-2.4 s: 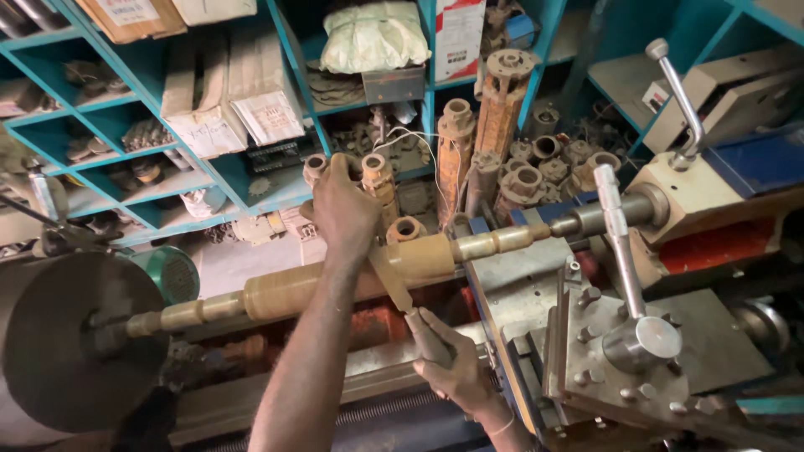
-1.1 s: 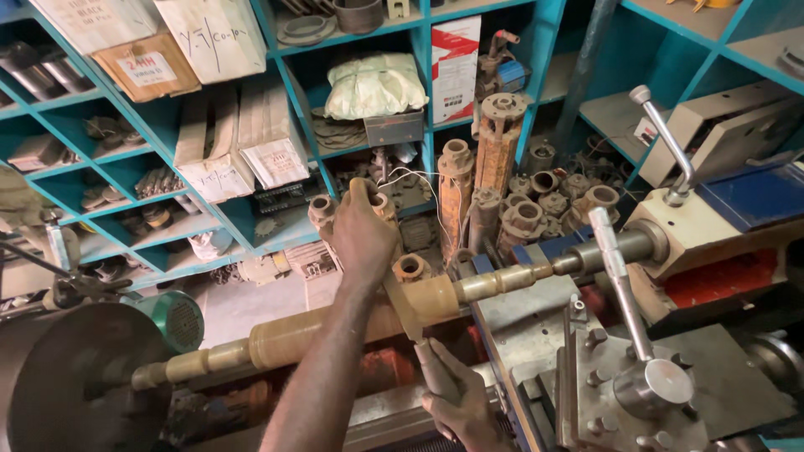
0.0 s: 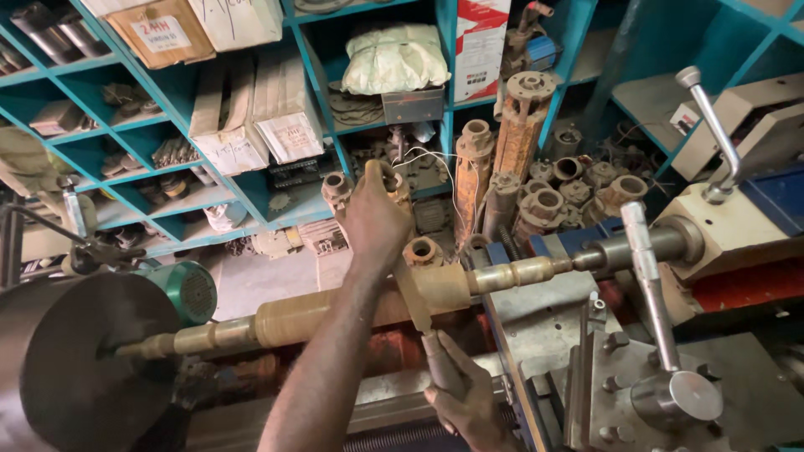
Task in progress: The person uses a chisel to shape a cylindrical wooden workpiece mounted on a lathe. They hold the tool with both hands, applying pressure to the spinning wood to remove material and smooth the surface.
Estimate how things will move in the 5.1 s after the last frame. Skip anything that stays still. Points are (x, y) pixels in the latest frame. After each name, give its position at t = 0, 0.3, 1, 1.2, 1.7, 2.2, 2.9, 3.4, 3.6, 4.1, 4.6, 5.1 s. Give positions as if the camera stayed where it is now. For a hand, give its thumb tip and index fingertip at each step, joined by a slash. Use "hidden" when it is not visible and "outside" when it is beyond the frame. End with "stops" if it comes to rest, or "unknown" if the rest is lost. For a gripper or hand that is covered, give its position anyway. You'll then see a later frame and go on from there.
flat metal file with grey handle: (412, 296) (416, 302) (424, 311) (426, 316) (429, 322) (428, 324) (425, 325) (433, 326) (426, 317) (423, 319) stops
left hand: (394, 205)/(391, 178) (392, 218)/(396, 188) (400, 221)/(406, 198) (400, 223)/(406, 200) (409, 239)/(409, 211) (401, 235)/(401, 200) (399, 231)/(399, 204) (404, 238)/(399, 209) (395, 230)/(391, 199) (394, 221)/(395, 198) (390, 231)/(394, 201) (389, 224)/(391, 193)
right hand: (434, 403)/(442, 344) (436, 400)/(444, 339) (439, 390)/(446, 335) (445, 411)/(454, 350) (449, 417)/(458, 354) (446, 418)/(452, 353) (449, 429)/(456, 360) (457, 417)/(463, 353) (453, 418)/(458, 353) (448, 417)/(456, 353) (446, 417)/(453, 347) (447, 419)/(451, 348)

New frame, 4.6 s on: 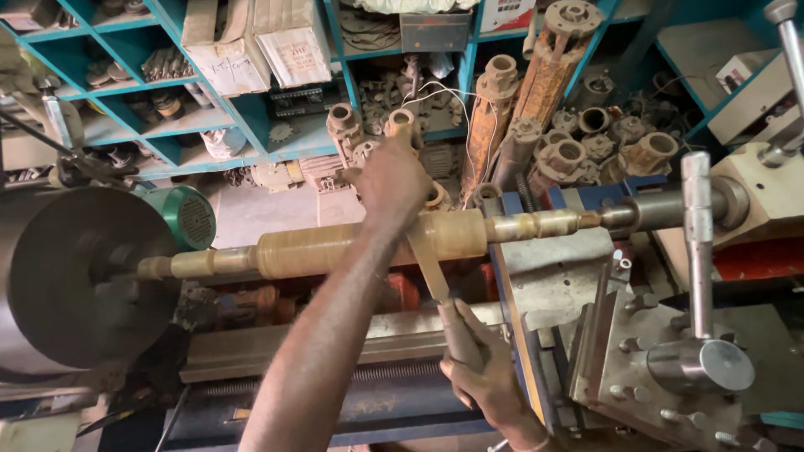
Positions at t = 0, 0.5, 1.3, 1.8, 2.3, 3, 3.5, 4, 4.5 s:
left hand: (406, 173)/(413, 140) (405, 165)/(410, 130) (417, 159)/(418, 143) (418, 170)/(426, 158) (426, 181)/(430, 161) (420, 154)/(413, 141) (412, 166)/(415, 140) (420, 174)/(432, 154) (421, 161)/(423, 151)

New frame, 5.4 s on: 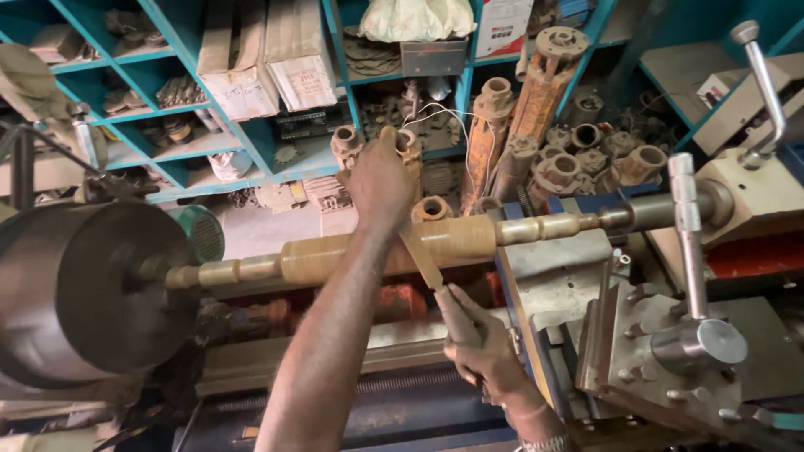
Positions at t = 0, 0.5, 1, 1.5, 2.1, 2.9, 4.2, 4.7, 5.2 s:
flat metal file with grey handle: (422, 260) (440, 264) (440, 270) (443, 272) (431, 306) (454, 401) (469, 263) (470, 255) (463, 265)
left hand: (400, 159)/(396, 144) (420, 172)/(424, 153) (430, 187)/(429, 162) (440, 191)/(439, 170) (417, 215)/(463, 179) outside/(405, 446) (453, 347)/(444, 325) (444, 346)/(440, 327) (432, 346)/(427, 314)
right hand: (451, 352)/(453, 292) (464, 360)/(469, 297) (461, 366)/(464, 300) (459, 364)/(464, 296) (436, 398)/(452, 330) (488, 370)/(487, 343) (477, 164)/(462, 151) (484, 164)/(472, 152) (477, 161)/(461, 153)

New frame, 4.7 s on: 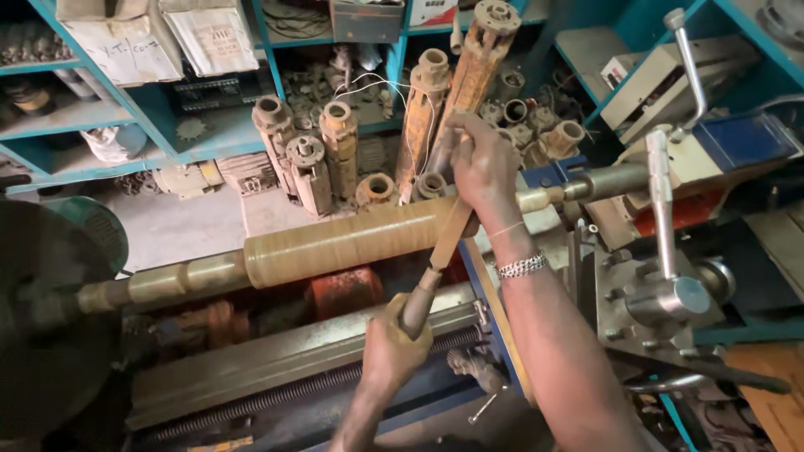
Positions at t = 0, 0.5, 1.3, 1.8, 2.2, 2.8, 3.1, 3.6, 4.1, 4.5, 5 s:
flat metal file with grey handle: (450, 235) (445, 245) (444, 240) (453, 233) (449, 232) (454, 236) (453, 236) (453, 228) (449, 251) (449, 238) (449, 240)
left hand: (426, 330)/(418, 311) (414, 331)/(404, 299) (412, 330)/(406, 315) (417, 337)/(409, 320) (422, 331)/(413, 314) (434, 340)/(426, 321) (435, 339)/(426, 324) (432, 338)/(422, 318) (428, 329)/(422, 302) (423, 338)/(414, 306) (420, 342)/(414, 313)

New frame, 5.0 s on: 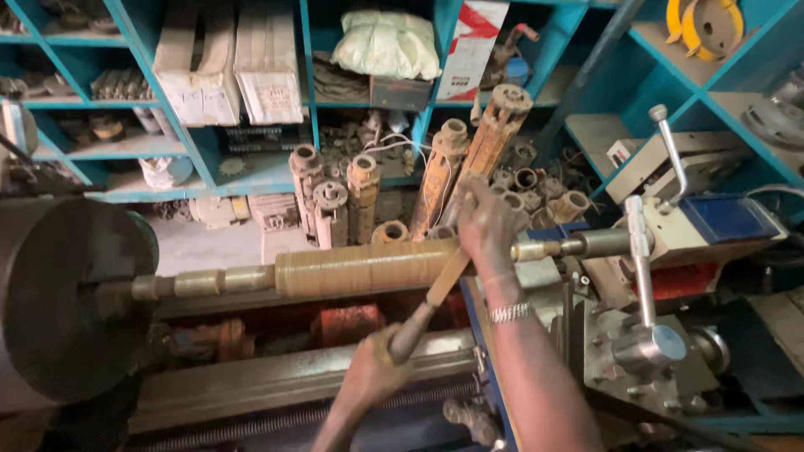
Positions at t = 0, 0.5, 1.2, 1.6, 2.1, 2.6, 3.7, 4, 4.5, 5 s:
flat metal file with grey handle: (450, 272) (450, 262) (445, 283) (448, 284) (441, 271) (446, 264) (465, 263) (456, 268) stops
left hand: (415, 366)/(411, 338) (407, 366)/(403, 344) (419, 375)/(418, 348) (422, 374)/(418, 353) (421, 374)/(421, 354) (433, 353)/(426, 352) (458, 368)/(450, 345) (463, 367)/(454, 348) (466, 373)/(459, 350) (466, 372)/(459, 353)
right hand: (470, 190)/(464, 179) (467, 189)/(462, 181) (464, 191)/(456, 179) (455, 180)/(453, 168) (446, 169)/(447, 164) (429, 176)/(436, 181) (442, 166)/(445, 162) (422, 182)/(425, 173) (403, 184)/(410, 176) (407, 182)/(416, 175)

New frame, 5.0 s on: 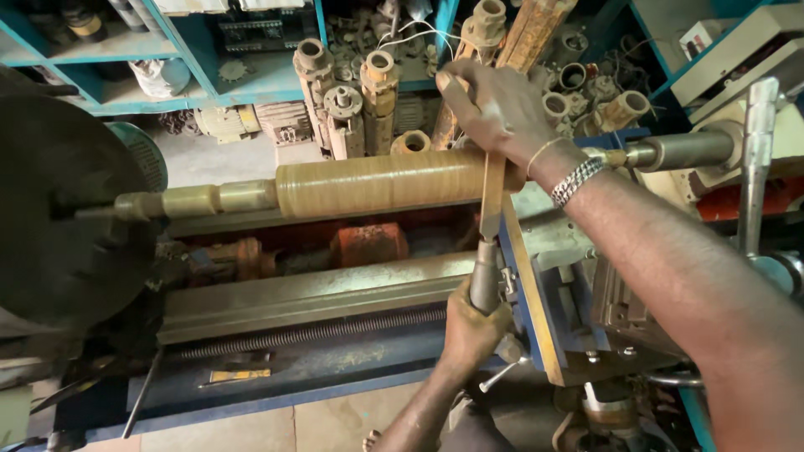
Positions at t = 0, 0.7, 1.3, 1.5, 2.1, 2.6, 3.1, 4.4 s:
flat metal file with grey handle: (492, 193) (493, 189) (495, 193) (496, 201) (495, 192) (507, 216) (515, 220) (520, 186)
left hand: (506, 309)/(497, 288) (509, 304)/(500, 288) (510, 308)/(503, 289) (514, 308)/(506, 289) (514, 310)/(506, 294) (527, 319)/(517, 297) (530, 316)/(524, 300) (539, 304)/(530, 289)
right hand: (441, 81)/(451, 73) (442, 84)/(447, 74) (443, 82)/(449, 77) (440, 88)/(446, 80) (438, 81)/(446, 76) (450, 113)/(452, 107) (458, 109)/(461, 103) (470, 68)/(487, 74)

